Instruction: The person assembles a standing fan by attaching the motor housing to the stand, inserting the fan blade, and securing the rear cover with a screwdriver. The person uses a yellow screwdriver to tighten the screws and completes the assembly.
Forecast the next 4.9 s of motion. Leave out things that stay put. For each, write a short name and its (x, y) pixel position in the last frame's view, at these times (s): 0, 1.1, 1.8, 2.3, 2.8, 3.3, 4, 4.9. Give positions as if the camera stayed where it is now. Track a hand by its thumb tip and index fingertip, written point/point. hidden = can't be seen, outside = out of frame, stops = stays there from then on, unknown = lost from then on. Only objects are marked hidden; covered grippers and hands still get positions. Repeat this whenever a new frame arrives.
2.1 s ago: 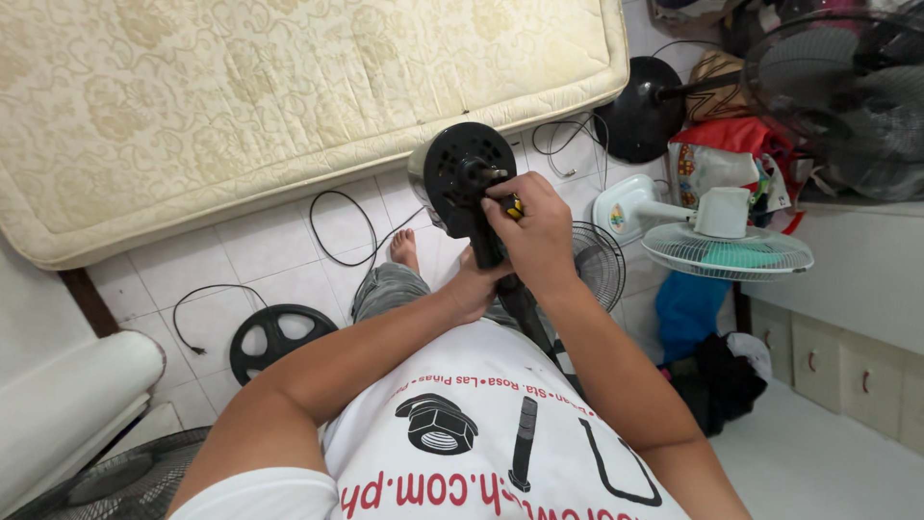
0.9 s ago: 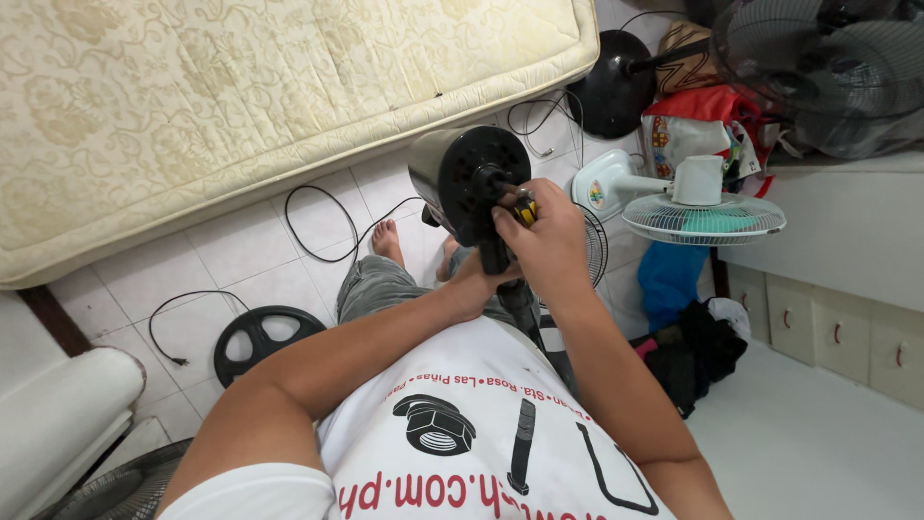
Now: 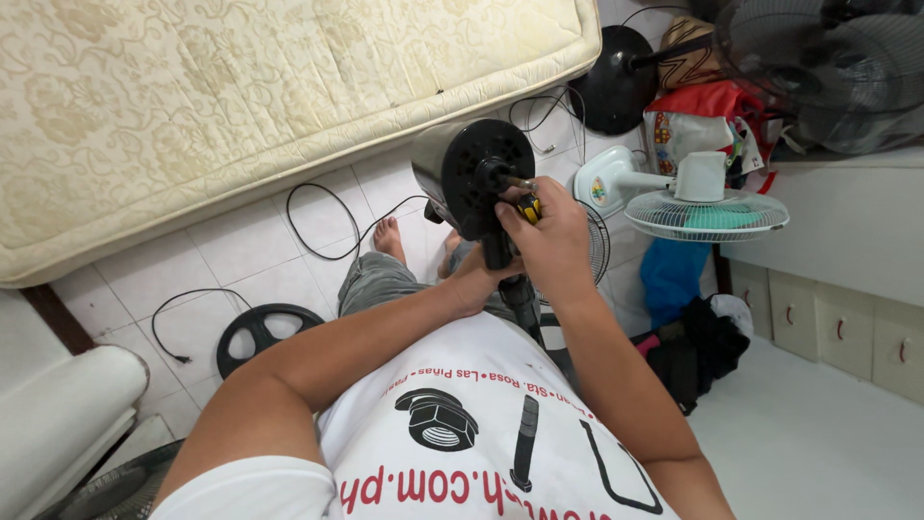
yellow and black screwdriver: (530, 208) (528, 212) (522, 215) (518, 214) (518, 214) (516, 208) (578, 229) (565, 219)
right hand: (499, 207)/(513, 196) (492, 212)/(510, 198) (494, 207)/(507, 197) (491, 206)/(506, 198) (488, 208)/(505, 195) (492, 206)/(509, 186) (591, 238)/(601, 218) (577, 228)/(586, 212)

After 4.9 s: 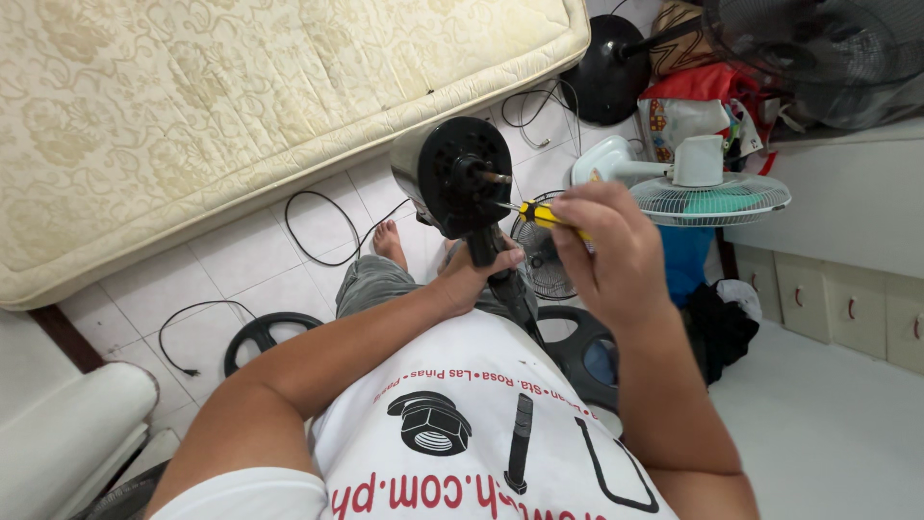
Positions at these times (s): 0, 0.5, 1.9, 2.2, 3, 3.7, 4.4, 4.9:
yellow and black screwdriver: (543, 215) (528, 211) (540, 208) (547, 196) (543, 204) (540, 200) (533, 190) (528, 205)
left hand: (520, 257)/(516, 254) (519, 255)/(515, 252) (522, 254)/(516, 249) (523, 255)/(518, 250) (521, 249)/(517, 243) (520, 249)/(515, 241) stops
right hand: (556, 224)/(563, 206) (532, 227)/(555, 208) (541, 225)/(562, 186) (547, 220)/(572, 192) (526, 223)/(573, 204) (528, 220)/(574, 195) (533, 214)/(563, 191) (534, 231)/(543, 198)

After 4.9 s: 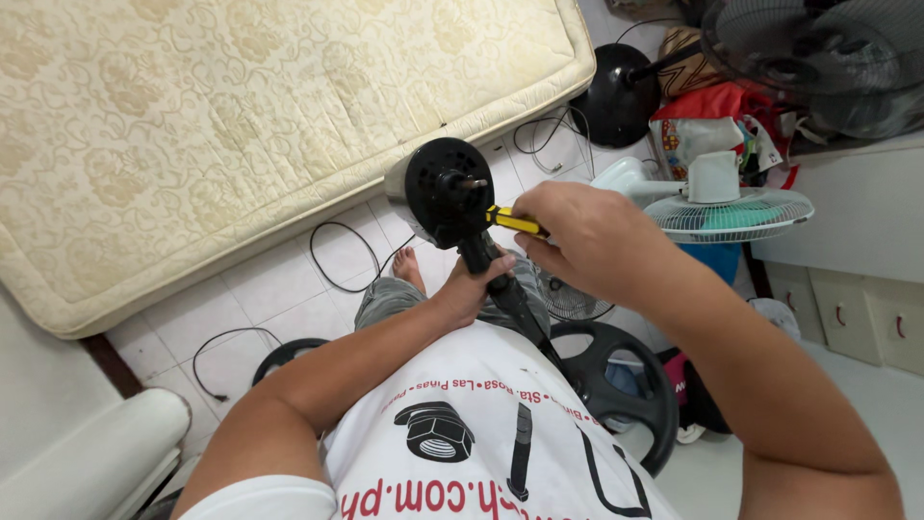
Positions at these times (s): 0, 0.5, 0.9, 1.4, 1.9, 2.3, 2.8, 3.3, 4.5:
black standing fan with bare motor housing: (449, 199) (450, 200) (434, 201) (399, 251) (398, 304) (396, 318) (379, 234) (424, 191) (444, 199)
yellow and black screwdriver: (511, 220) (511, 208) (486, 197) (513, 98) (431, 130) (427, 131) (477, 168) (526, 167) (452, 138)
small black screw: (443, 124) (443, 124) (443, 124) (443, 124) (443, 124) (415, 106) (432, 108) (487, 116) hidden
left hand: (510, 260)/(506, 256) (510, 261)/(505, 255) (493, 256)/(491, 243) (476, 278)/(466, 267) (488, 311)/(500, 295) (472, 323)/(487, 308) (443, 247)/(445, 254) (482, 240)/(481, 235) (504, 262)/(500, 256)
right hand: (519, 244)/(523, 211) (505, 222)/(519, 194) (475, 212)/(490, 183) (500, 105)/(503, 92) (425, 132)/(425, 128) (426, 134)/(427, 130) (465, 169)/(472, 169) (499, 169)/(496, 157) (437, 160)/(427, 153)

